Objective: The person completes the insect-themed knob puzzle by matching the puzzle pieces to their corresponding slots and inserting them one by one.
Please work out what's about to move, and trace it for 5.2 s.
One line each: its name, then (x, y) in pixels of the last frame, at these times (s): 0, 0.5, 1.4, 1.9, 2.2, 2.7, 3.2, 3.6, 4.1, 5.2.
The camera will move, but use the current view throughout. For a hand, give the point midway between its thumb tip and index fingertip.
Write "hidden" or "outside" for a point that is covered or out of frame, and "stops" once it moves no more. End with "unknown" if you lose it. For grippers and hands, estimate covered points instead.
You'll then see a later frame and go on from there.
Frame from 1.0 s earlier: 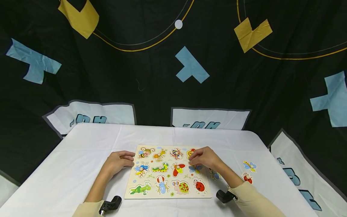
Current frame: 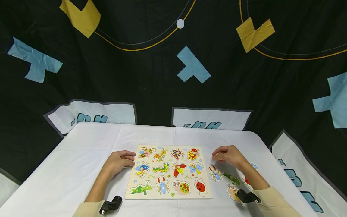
blue-winged yellow dragonfly puzzle piece: (253, 167) (253, 167) (253, 167) (253, 167) (253, 167) (250, 167) (250, 167) (250, 166) (246, 165) (223, 162)
right hand: (208, 155) (216, 155) (230, 155) (238, 157) (242, 159) (245, 164) (245, 166) (245, 166) (242, 163) (219, 161)

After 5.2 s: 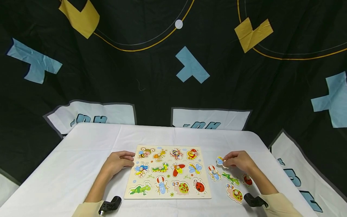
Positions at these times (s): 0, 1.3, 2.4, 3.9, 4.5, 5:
blue-winged yellow dragonfly puzzle piece: (222, 162) (200, 166) (194, 168) stops
right hand: (218, 161) (197, 165) (191, 168) (197, 166) (210, 167) (220, 170)

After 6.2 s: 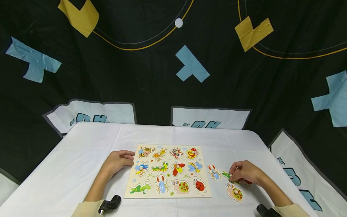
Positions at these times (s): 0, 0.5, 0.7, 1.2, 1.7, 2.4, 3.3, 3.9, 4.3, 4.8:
green grasshopper puzzle piece: (230, 177) (230, 177) (229, 176) (225, 171) (214, 168) (195, 168) (169, 174) (154, 182) (145, 187) (141, 188)
right hand: (225, 176) (225, 176) (225, 174) (220, 170) (208, 166) (191, 166) (166, 173) (152, 180) (144, 184) (139, 186)

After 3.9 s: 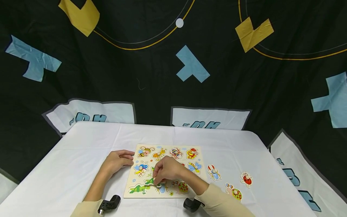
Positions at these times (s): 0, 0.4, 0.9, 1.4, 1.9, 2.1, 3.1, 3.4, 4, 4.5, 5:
green grasshopper puzzle piece: (153, 182) (145, 186) (140, 188) stops
right hand: (151, 180) (143, 184) (138, 186) (136, 187) (136, 187) (136, 187) (139, 182) (145, 178) (164, 165) (180, 161) (193, 162)

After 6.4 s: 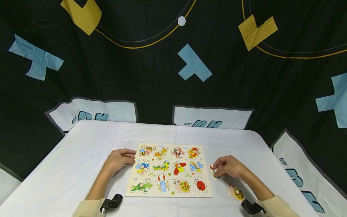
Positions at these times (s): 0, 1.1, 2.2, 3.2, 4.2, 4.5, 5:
blue stag beetle puzzle piece with red pincers: (215, 172) (215, 171) (213, 170) (201, 170) (187, 173) (182, 173) (171, 178)
right hand: (209, 171) (210, 171) (208, 169) (195, 168) (182, 170) (176, 172) (167, 177)

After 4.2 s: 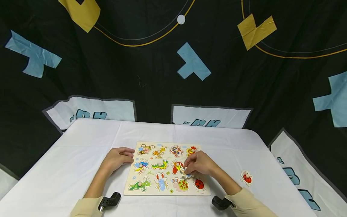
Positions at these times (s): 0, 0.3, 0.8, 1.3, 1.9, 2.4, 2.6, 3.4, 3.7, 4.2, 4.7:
blue stag beetle puzzle piece with red pincers: (185, 171) (180, 171) (170, 177) (163, 180) (161, 181) stops
right hand: (181, 169) (175, 171) (165, 175) (160, 178) (156, 181) (156, 182) (156, 182) (156, 182) (157, 181) (160, 176) (171, 170)

